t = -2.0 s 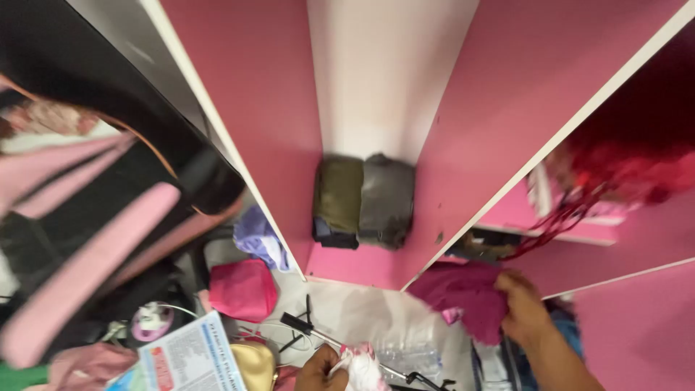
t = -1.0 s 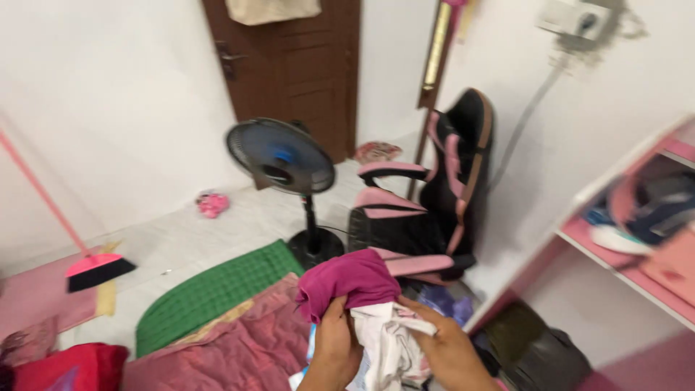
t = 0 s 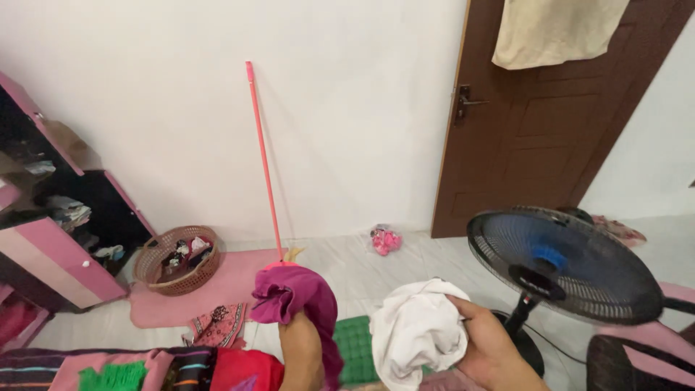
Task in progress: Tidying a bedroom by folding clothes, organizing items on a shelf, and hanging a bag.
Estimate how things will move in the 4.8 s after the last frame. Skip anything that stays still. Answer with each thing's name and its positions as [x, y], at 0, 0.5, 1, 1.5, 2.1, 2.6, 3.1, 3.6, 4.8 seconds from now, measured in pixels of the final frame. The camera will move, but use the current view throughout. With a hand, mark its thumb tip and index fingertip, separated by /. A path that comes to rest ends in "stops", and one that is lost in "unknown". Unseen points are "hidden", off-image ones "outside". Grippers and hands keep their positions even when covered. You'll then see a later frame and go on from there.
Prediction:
magenta shirt: [299, 304] [359, 217] [414, 166] [470, 148] [543, 123] [590, 125] [648, 116] outside outside
white garment with pink print: [418, 331] [426, 225] [441, 145] [484, 116] [575, 99] [578, 155] outside outside outside
left hand: [295, 299]/[300, 294] [341, 204]/[350, 203] [409, 160]/[418, 168] [483, 118]/[494, 126] [555, 101]/[564, 108] [603, 108]/[609, 117] [668, 97]/[670, 108] outside outside
right hand: [447, 297]/[424, 290] [440, 211]/[430, 212] [470, 133]/[468, 128] [485, 121]/[505, 117] [582, 105]/[594, 102] [590, 157]/[604, 170] outside outside outside

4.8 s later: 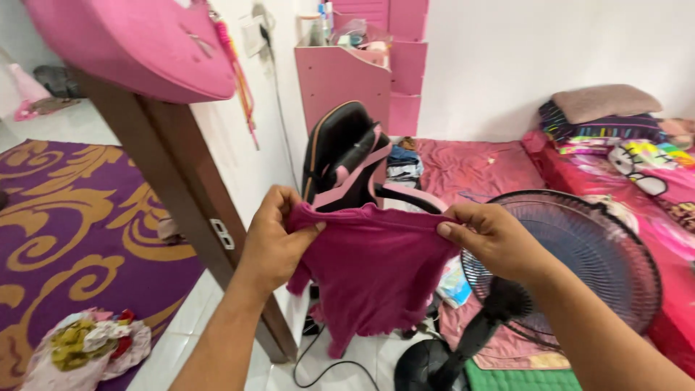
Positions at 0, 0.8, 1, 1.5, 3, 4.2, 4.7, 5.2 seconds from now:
magenta shirt: [371, 272] [465, 278] [454, 270] [448, 297] [500, 334] [458, 301] [433, 284] [463, 289]
left hand: [322, 222]/[311, 217] [377, 216]/[383, 210] [373, 223]/[361, 215] [333, 217]/[340, 222] [482, 327]/[454, 305] [476, 230]/[478, 221] [427, 223]/[444, 219] [386, 224]/[389, 225]
right hand: [442, 234]/[435, 231] [583, 238]/[583, 236] [587, 227]/[583, 217] [571, 259]/[565, 256] [516, 298]/[505, 280] [489, 326]/[474, 286] [480, 308]/[487, 305] [541, 254]/[539, 258]

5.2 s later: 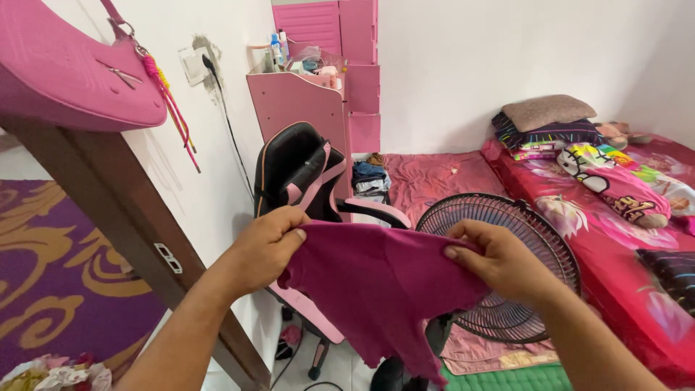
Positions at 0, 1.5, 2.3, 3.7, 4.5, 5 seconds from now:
magenta shirt: [380, 288] [658, 308] outside [651, 124] [557, 88] [501, 104]
left hand: [303, 232]/[308, 233] [600, 201]/[660, 207] outside [636, 116]/[629, 104] [539, 77]/[533, 81] [485, 79]/[484, 85]
right hand: [452, 250]/[452, 254] outside/[689, 328] outside [670, 124]/[659, 108] [573, 77]/[561, 83] [517, 109]/[503, 114]

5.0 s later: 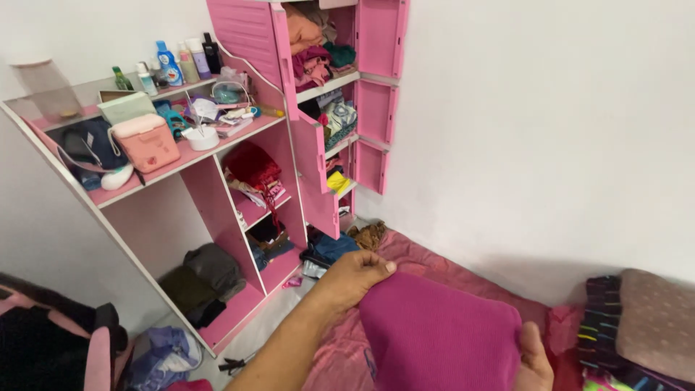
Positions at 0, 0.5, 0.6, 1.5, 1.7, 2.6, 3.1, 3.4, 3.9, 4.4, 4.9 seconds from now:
magenta shirt: [443, 335] [386, 226] [374, 217] [362, 148] [364, 141] [343, 168] [337, 176] [330, 178] [322, 183] [304, 200] [279, 186]
left hand: [394, 266]/[391, 276] [344, 214]/[362, 234] [338, 205]/[361, 224] [341, 144]/[340, 144] [343, 140]/[342, 139] [333, 156]/[312, 166] [325, 177]/[323, 187] [312, 165]/[314, 180] [290, 176]/[295, 178] [276, 181]/[286, 186] [235, 187]/[245, 184]
right hand: [517, 358]/[484, 339] [407, 228]/[394, 212] [394, 223]/[381, 206] [416, 136]/[382, 145] [400, 140]/[368, 154] [363, 177]/[354, 174] [354, 181]/[343, 178] [349, 184]/[333, 182] [346, 186]/[323, 190] [324, 198]/[311, 205] [316, 177]/[298, 182]

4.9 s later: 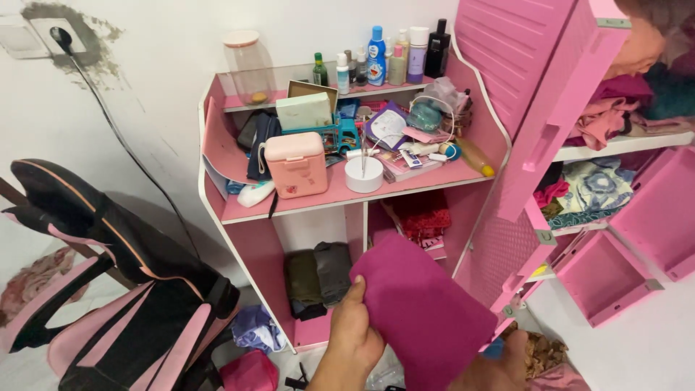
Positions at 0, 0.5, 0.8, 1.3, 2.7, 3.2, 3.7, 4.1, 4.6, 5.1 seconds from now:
magenta shirt: [421, 310] [407, 267] [417, 253] [431, 257] hidden hidden hidden hidden hidden hidden
left hand: [362, 278]/[379, 274] [356, 239]/[374, 231] [367, 229]/[386, 225] [391, 229]/[407, 229] unknown
right hand: [491, 328]/[457, 306] [460, 299]/[395, 304] [483, 277]/[447, 256] [463, 269]/[440, 256] [440, 211]/[432, 211] [443, 244]/[441, 247] [377, 251]/[375, 252] [288, 280]/[292, 276] outside outside

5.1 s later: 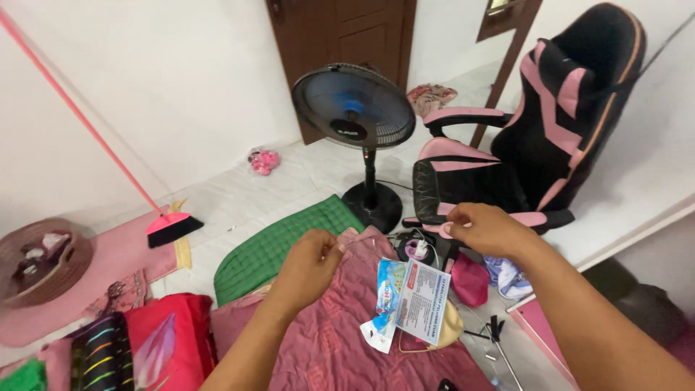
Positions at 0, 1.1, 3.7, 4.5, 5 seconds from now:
printed paper flyer: [424, 301] [424, 301] [560, 265] [693, 177] outside
blue and white plastic packet: [384, 304] [384, 304] [434, 239] [546, 119] hidden
left hand: [342, 246]/[334, 251] [511, 268]/[498, 270] [434, 219]/[433, 215] [651, 102]/[664, 105] outside
right hand: [448, 229]/[453, 219] [638, 312]/[641, 299] [606, 283]/[590, 278] outside outside

